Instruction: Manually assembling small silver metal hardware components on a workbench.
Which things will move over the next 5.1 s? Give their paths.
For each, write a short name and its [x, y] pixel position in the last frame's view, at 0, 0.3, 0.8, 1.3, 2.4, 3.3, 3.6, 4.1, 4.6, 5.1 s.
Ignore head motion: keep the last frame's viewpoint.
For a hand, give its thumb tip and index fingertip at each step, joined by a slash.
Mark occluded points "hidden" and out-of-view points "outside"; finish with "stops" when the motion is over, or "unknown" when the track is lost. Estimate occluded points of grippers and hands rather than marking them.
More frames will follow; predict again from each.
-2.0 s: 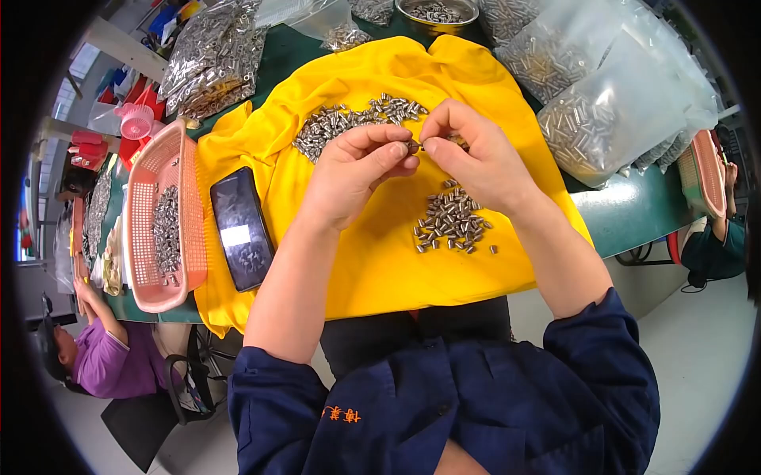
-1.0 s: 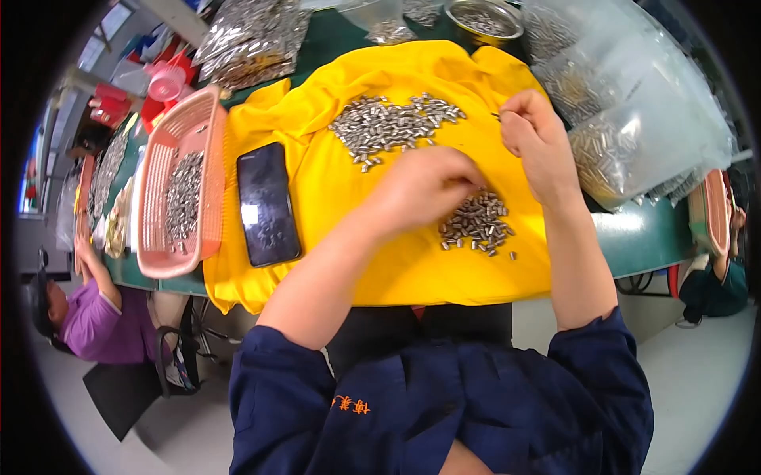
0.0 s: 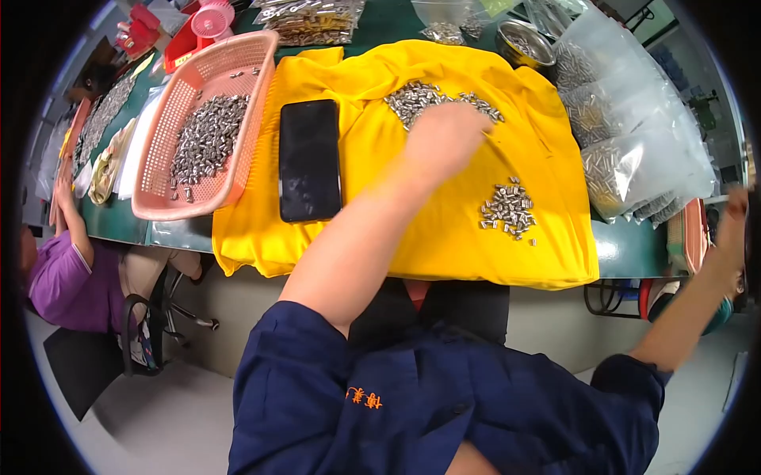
thin metal pin tool: hidden [507, 108] [506, 133] [499, 135] [492, 147] [505, 138] [501, 141] [502, 146] [497, 148] [522, 127]
small silver metal cap: hidden hidden [460, 136] [471, 129] [485, 147] hidden hidden hidden hidden hidden
left hand: [478, 139]/[482, 133] [451, 140]/[450, 133] [452, 147]/[450, 141] [471, 136]/[471, 128] [482, 150]/[482, 142] [478, 147]/[477, 141] [478, 141]/[480, 134] [483, 142]/[486, 137] [481, 147]/[482, 142] [493, 177]/[500, 170]
right hand: [723, 172]/[726, 159] [519, 113]/[521, 83] [513, 138]/[509, 112] [508, 140]/[508, 131] [499, 148]/[500, 145] [514, 141]/[516, 138] [510, 144]/[509, 141] [508, 149]/[509, 146] [502, 147]/[502, 146] [529, 130]/[525, 129]

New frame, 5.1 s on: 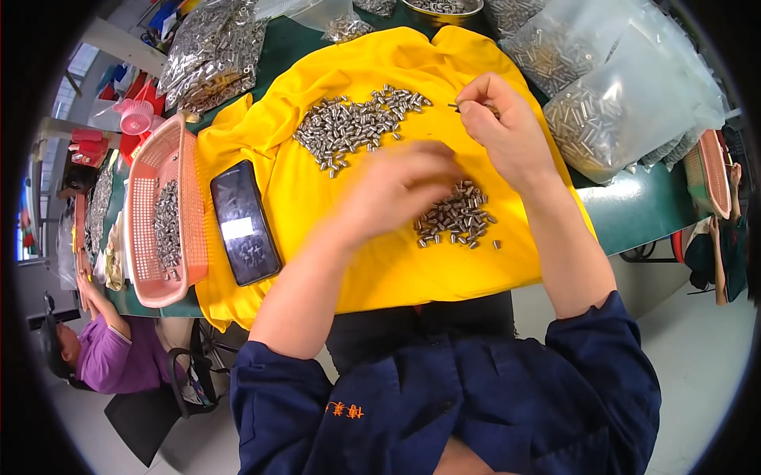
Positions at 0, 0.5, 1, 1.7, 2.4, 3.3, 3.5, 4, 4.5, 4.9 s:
thin metal pin tool: [454, 106] [439, 113] [440, 123] [441, 136] [431, 144] [428, 132] [426, 134] [423, 142] [418, 148] [446, 112]
small silver metal cap: hidden hidden [386, 137] [429, 141] [423, 145] hidden hidden hidden hidden hidden
small silver metal cap: hidden hidden hidden hidden hidden hidden hidden [414, 144] [412, 148] [451, 190]
left hand: [434, 180]/[442, 168] [388, 140]/[395, 135] [388, 142]/[389, 131] [429, 152]/[432, 138] [415, 151]/[421, 140] [398, 151]/[405, 132] [395, 144]/[402, 129] [401, 147]/[405, 133] [405, 148]/[407, 137] [433, 185]/[442, 173]
right hand: [463, 108]/[461, 107] [449, 113]/[449, 111] [431, 152]/[431, 148] [448, 134]/[451, 134] [438, 141]/[437, 138] [441, 128]/[443, 123] [439, 132]/[439, 127] [433, 141]/[432, 139] [430, 148]/[430, 142] [458, 115]/[457, 107]

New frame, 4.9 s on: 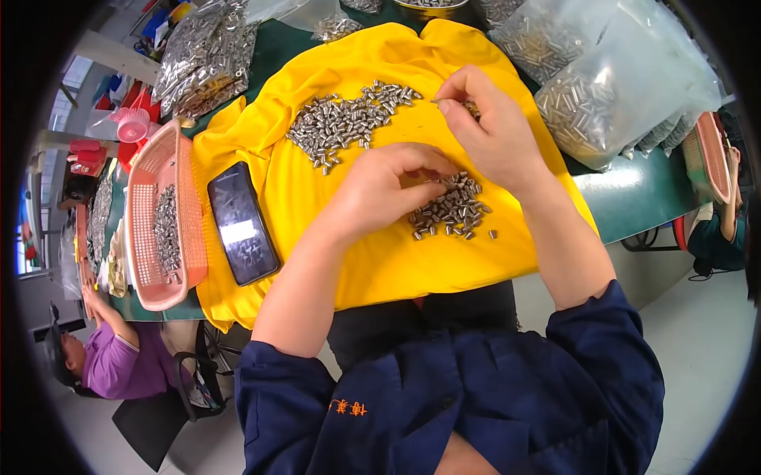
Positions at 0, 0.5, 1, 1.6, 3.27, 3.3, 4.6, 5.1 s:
thin metal pin tool: [435, 102] [421, 113] [414, 140] [413, 139] [416, 135] [416, 135] [447, 99] [442, 105]
left hand: [426, 176]/[435, 165] [359, 150]/[364, 142] [394, 146]/[398, 134] [398, 145]/[402, 134] [398, 136]/[403, 127] [399, 136]/[403, 126] [388, 141]/[389, 130] [384, 136]/[384, 123]
right hand: [447, 105]/[447, 97] [434, 113]/[434, 110] [423, 136]/[422, 134] [419, 136]/[421, 134] [427, 138]/[426, 133] [426, 138]/[425, 133] [457, 101]/[455, 101] [450, 106]/[448, 103]

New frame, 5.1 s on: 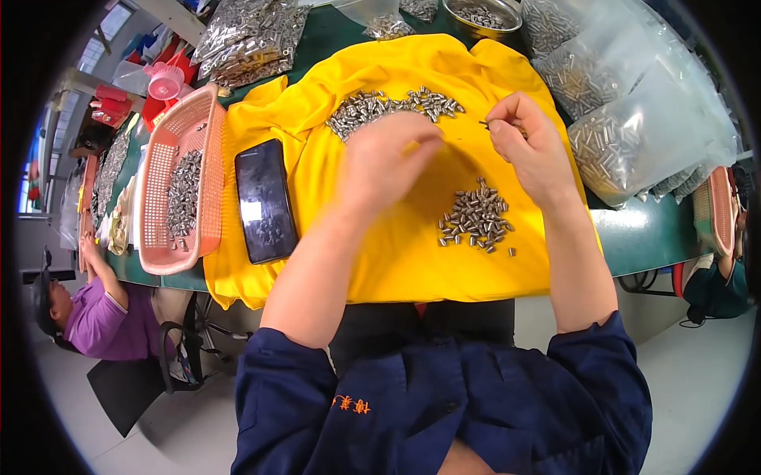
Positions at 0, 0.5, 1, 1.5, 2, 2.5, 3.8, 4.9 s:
thin metal pin tool: [484, 122] [472, 119] [467, 131] [461, 146] [462, 141] [463, 135] [460, 141] [481, 115]
small silver metal cap: hidden hidden [439, 131] [451, 147] hidden hidden hidden hidden
small silver metal cap: hidden hidden hidden hidden hidden [434, 134] [453, 141] hidden
left hand: [425, 142]/[427, 130] [407, 127]/[401, 122] [429, 135]/[429, 126] [443, 150]/[447, 139] [444, 154]/[447, 145] [430, 135]/[433, 123] [443, 139]/[448, 131] [421, 131]/[421, 124]
right hand: [491, 124]/[490, 121] [480, 121]/[478, 118] [477, 133]/[476, 127] [471, 148]/[472, 145] [463, 148]/[464, 145] [476, 139]/[475, 132] [470, 144]/[471, 137] [493, 121]/[495, 114]

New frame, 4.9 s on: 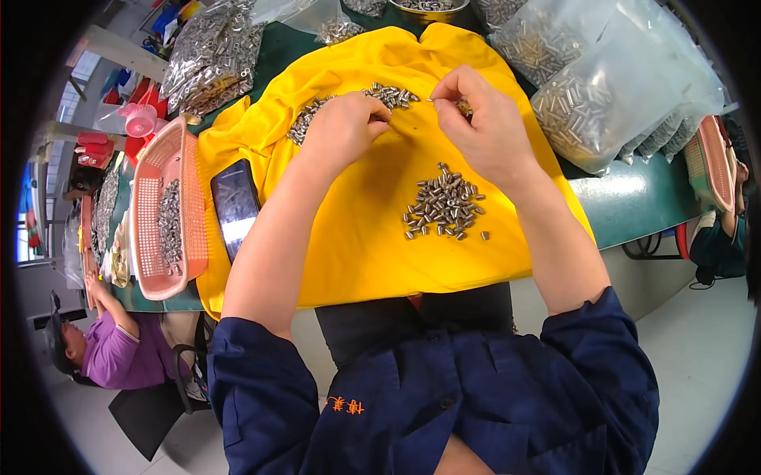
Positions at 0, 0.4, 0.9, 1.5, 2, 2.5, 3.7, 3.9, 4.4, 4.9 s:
thin metal pin tool: [430, 101] [423, 114] [420, 124] [416, 134] [416, 123] [415, 126] [437, 100] [432, 102] [428, 105] [416, 126]
left hand: [382, 127]/[382, 119] [400, 131]/[403, 119] unknown

